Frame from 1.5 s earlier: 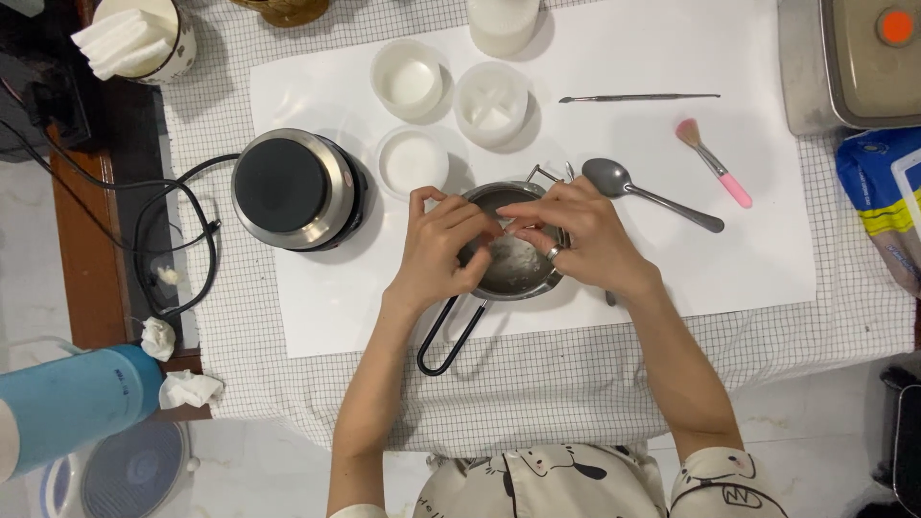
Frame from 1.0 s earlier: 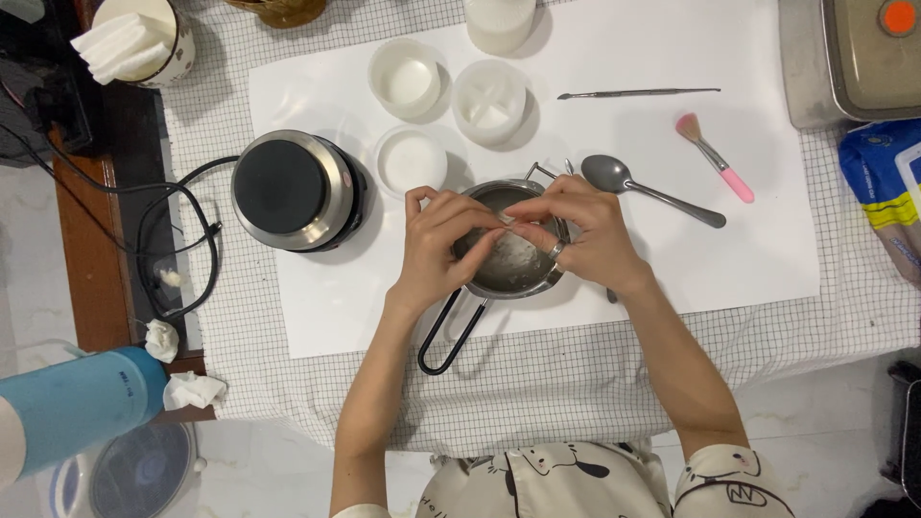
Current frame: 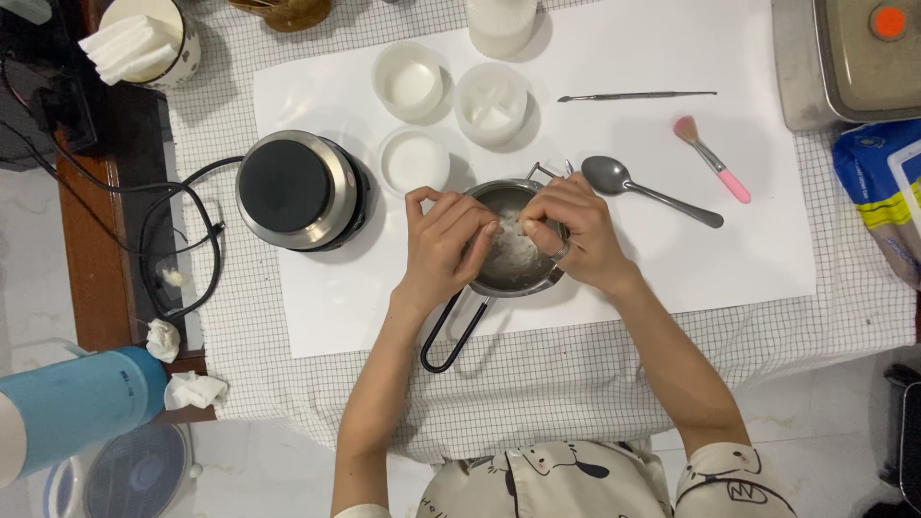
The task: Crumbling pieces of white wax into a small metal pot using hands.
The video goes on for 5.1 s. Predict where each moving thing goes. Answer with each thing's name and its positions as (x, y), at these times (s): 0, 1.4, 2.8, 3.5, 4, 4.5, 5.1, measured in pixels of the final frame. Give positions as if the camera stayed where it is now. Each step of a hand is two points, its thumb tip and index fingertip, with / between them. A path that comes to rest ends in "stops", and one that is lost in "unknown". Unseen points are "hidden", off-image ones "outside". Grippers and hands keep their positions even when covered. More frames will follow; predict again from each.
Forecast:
small white wax pieces: (509, 223) (511, 227) (496, 227) (491, 241) (486, 235) (480, 229) (481, 225)
left hand: (495, 220)/(493, 232) (511, 226)/(504, 238) (498, 228)/(491, 231) (485, 239)/(468, 249) (481, 247)/(467, 244) (480, 237)/(465, 234) (474, 228)/(458, 235)
right hand: (520, 219)/(524, 236) (506, 236)/(510, 220) (501, 231)/(510, 232) (508, 244)/(534, 243) (531, 241)/(521, 228) (521, 243)/(494, 227) (518, 246)/(507, 241)

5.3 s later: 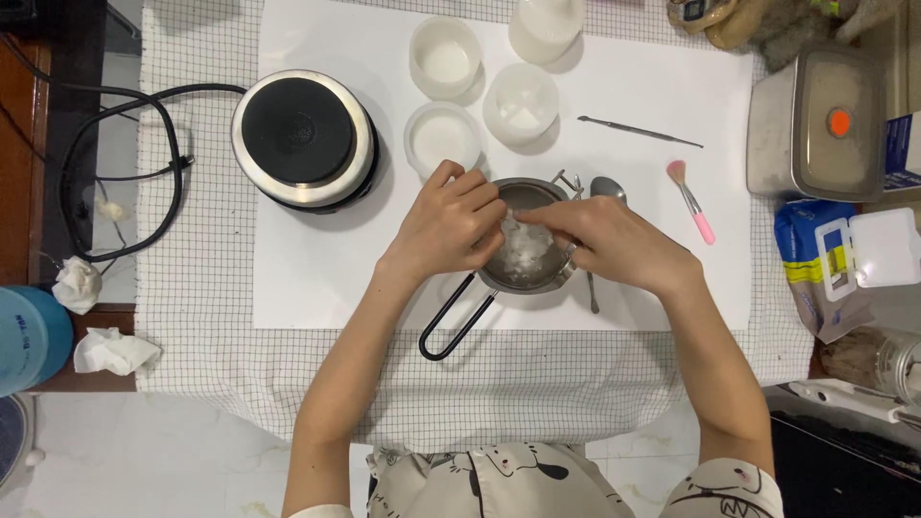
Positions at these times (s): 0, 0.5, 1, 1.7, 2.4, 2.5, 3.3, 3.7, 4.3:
left hand: (506, 218)/(488, 223) (509, 216)/(488, 219) (508, 215)/(496, 220) (522, 225)/(525, 216) (508, 241)/(510, 231) (509, 237)/(515, 222) (502, 203)/(491, 208) stops
right hand: (564, 240)/(530, 229) (512, 254)/(509, 229) (524, 233)/(526, 231) (541, 230)/(529, 217) (528, 254)/(528, 227) (534, 260)/(541, 233) (551, 251)/(516, 228) (527, 249)/(510, 236) (552, 240)/(517, 223)

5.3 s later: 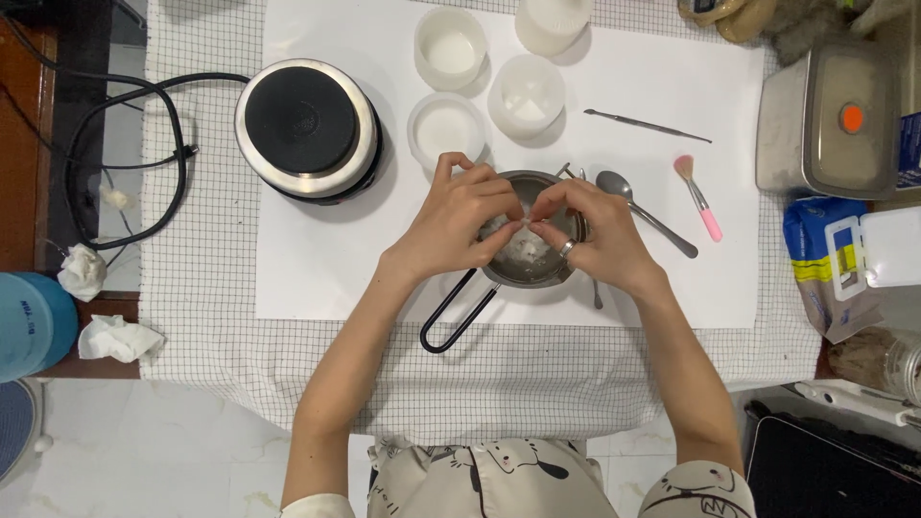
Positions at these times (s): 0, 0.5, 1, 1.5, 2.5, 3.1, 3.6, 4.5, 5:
small white wax pieces: (525, 219) (528, 217) (541, 220) (543, 219) (546, 227) (549, 228) (550, 226) (554, 229) (549, 220)
left hand: (516, 226)/(513, 227) (526, 218)/(513, 230) (534, 217)/(529, 230) (538, 217)/(541, 218) (546, 235)/(548, 231) (548, 234)/(549, 233) (553, 233)/(551, 227) (553, 235)/(555, 225) (544, 226)/(541, 222)
right hand: (533, 230)/(534, 212) (532, 223)/(535, 219) (545, 220)/(546, 232) (547, 218)/(547, 220) (541, 231)/(553, 218) (540, 238)/(552, 225) (542, 228)/(551, 228) (549, 227)/(558, 231) (552, 225)/(553, 220)

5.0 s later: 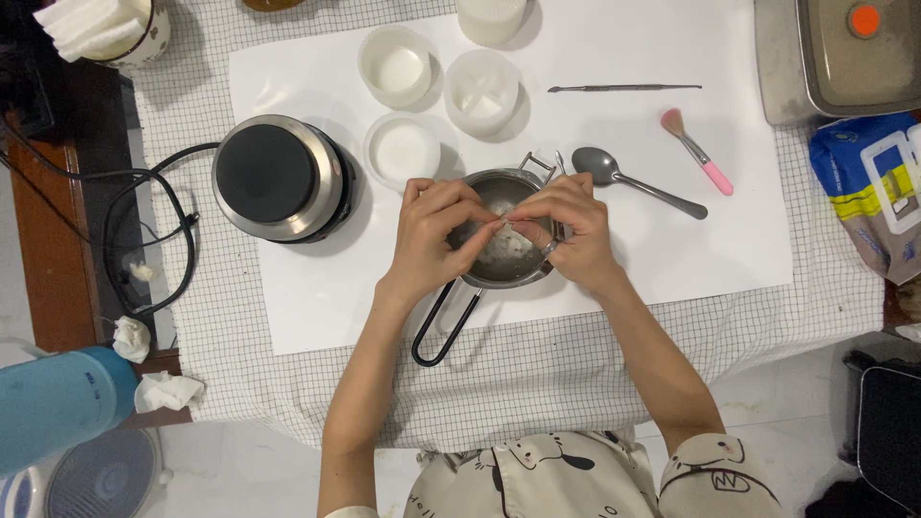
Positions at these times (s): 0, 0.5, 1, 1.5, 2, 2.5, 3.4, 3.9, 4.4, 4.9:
small white wax pieces: (505, 219) (513, 222) (513, 218) (515, 225) (516, 224) (508, 222) (517, 215) (518, 225) (524, 240) (527, 248)
left hand: (502, 225)/(496, 222) (507, 226)/(508, 226) (501, 220)/(505, 224) (516, 230)/(515, 229) (506, 226)/(508, 229) (507, 225)/(505, 230) (499, 217)/(508, 220) (515, 227)/(515, 229) (518, 242)/(518, 245) (521, 253)/(523, 252)
right hand: (508, 223)/(510, 218) (509, 224)/(517, 226) (517, 218)/(523, 223) (510, 219)/(517, 219) (535, 207)/(527, 220) (505, 227)/(513, 219) (530, 216)/(528, 221) (518, 221)/(522, 224) (525, 237)/(530, 233) (529, 252)/(535, 237)

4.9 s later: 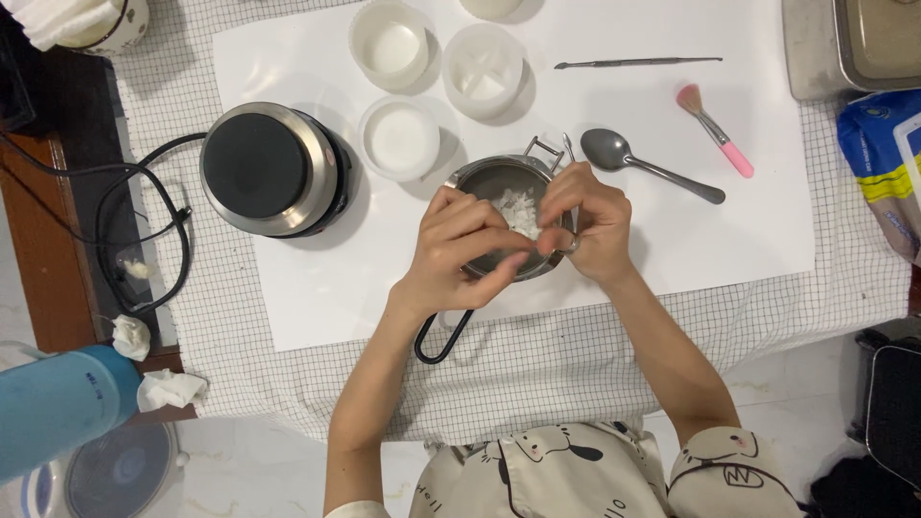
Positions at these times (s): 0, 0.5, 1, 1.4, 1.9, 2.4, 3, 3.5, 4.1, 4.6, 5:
small white wax pieces: (534, 243) (508, 205) (514, 214) (521, 222) (522, 217) (513, 215) (520, 211) (515, 212) (506, 202) (512, 196) (520, 204)
left hand: (528, 250)/(530, 248) (502, 209)/(509, 159) (513, 215)/(507, 205) (530, 241)/(523, 217) (513, 221)/(518, 222) (504, 208)/(500, 215) (509, 208)/(521, 206) (510, 213)/(518, 196) (498, 198)/(503, 192) (501, 200)/(510, 191) (513, 203)/(517, 201)
right hand: (537, 247)/(543, 230) (512, 214)/(515, 205) (508, 219)/(515, 207) (513, 217)/(522, 222) (528, 207)/(533, 228) (523, 213)/(528, 223) (528, 206)/(523, 217) (517, 211)/(525, 224) (508, 220)/(527, 226) (538, 205)/(534, 229) (510, 205)/(521, 203)

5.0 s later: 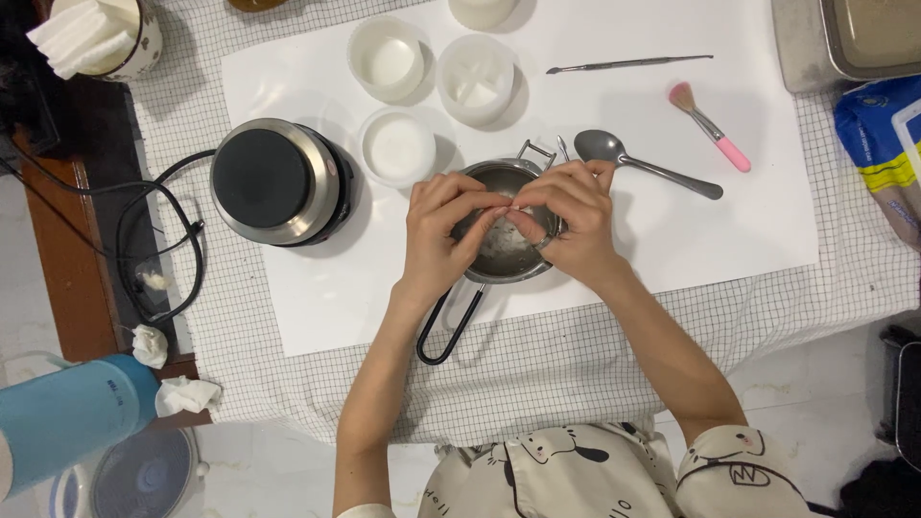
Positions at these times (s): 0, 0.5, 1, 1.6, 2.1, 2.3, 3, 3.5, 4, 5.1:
left hand: (504, 205)/(507, 203) (508, 211)/(504, 222) (498, 207)/(488, 230) (481, 204)/(475, 232) (493, 210)/(488, 217) (483, 203)/(481, 220) (479, 198)/(474, 226) (503, 211)/(508, 222) (496, 207)/(495, 216) (475, 232)/(465, 240)
right hand: (502, 207)/(512, 205) (510, 214)/(516, 216) (524, 207)/(522, 217) (512, 211)/(518, 208) (517, 205)/(519, 204) (517, 206)/(518, 204) (520, 223)/(521, 219) (514, 224)/(515, 220) (508, 218)/(510, 219) (500, 250)/(497, 225)

